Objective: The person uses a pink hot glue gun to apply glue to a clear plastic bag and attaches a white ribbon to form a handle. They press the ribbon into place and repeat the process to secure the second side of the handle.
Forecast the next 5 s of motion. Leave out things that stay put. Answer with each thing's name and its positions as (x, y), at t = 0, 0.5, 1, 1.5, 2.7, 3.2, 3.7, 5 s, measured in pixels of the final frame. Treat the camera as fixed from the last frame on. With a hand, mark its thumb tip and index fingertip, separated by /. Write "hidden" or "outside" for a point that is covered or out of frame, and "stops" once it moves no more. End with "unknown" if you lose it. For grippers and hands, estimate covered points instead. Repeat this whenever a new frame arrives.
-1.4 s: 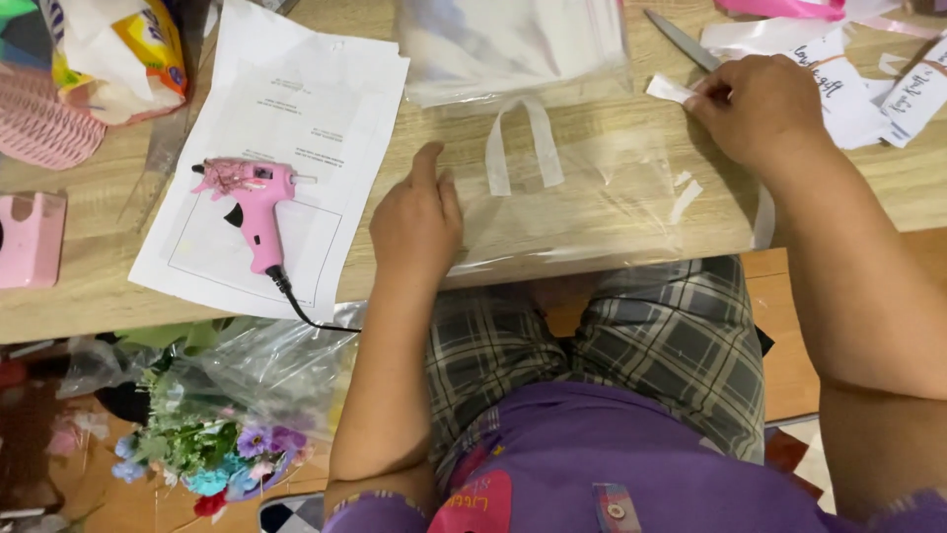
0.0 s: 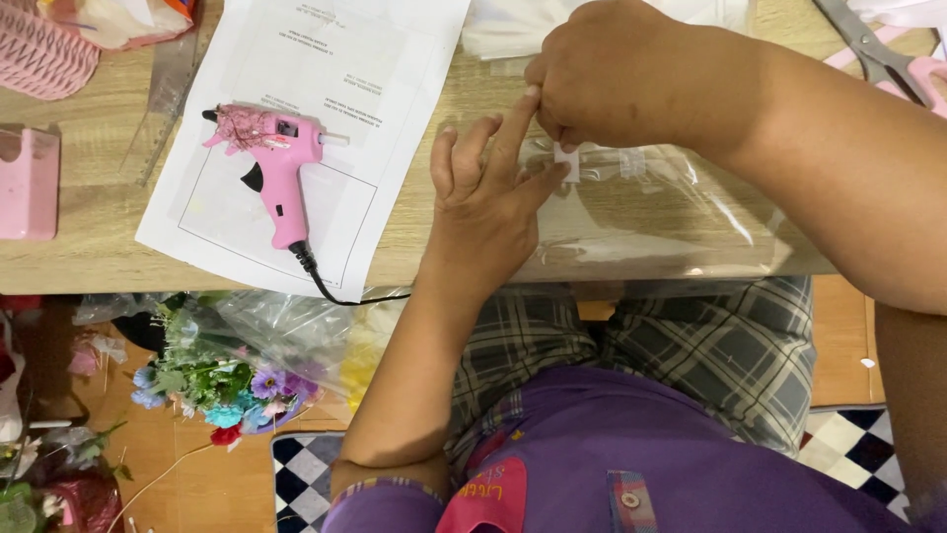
white ribbon strip: (567, 154) (562, 61) (563, 46) (564, 40) (568, 33) (568, 35) (566, 41) (616, 32)
left hand: (521, 172)/(565, 176) (513, 175)/(563, 171) (518, 175)/(562, 164) (521, 175)/(560, 164) (514, 172)/(552, 157) (512, 181)/(570, 146) (521, 174)/(565, 150) (529, 161)/(565, 138)
right hand: (571, 136)/(583, 145) (612, 127)/(573, 123) (621, 166)/(576, 165) (605, 155)/(568, 154) (590, 133)/(552, 109) outside/(561, 2) (617, 35)/(630, 21) (651, 81)/(647, 57)

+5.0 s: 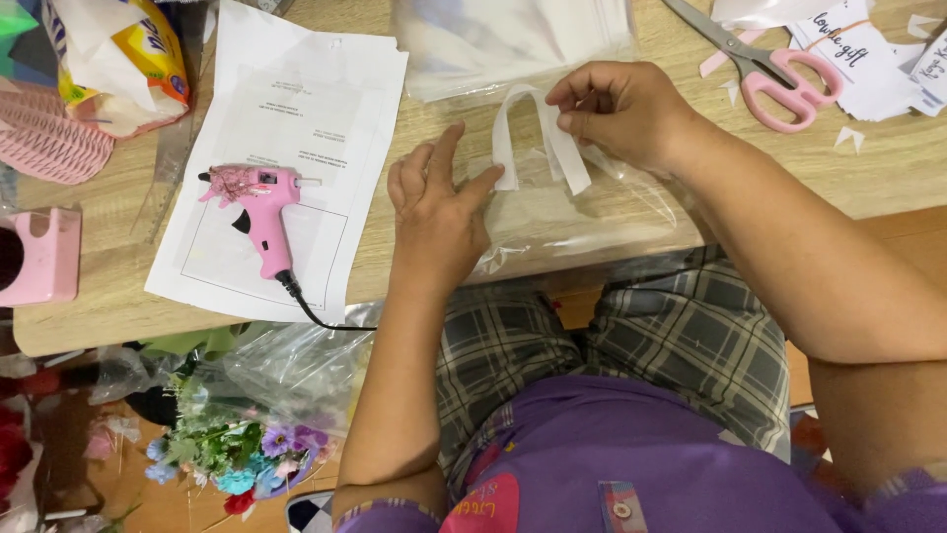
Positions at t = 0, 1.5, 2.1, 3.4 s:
right hand: (561, 123)/(554, 105) (551, 109)/(561, 103) (565, 110)/(561, 109) (547, 238)/(558, 158)

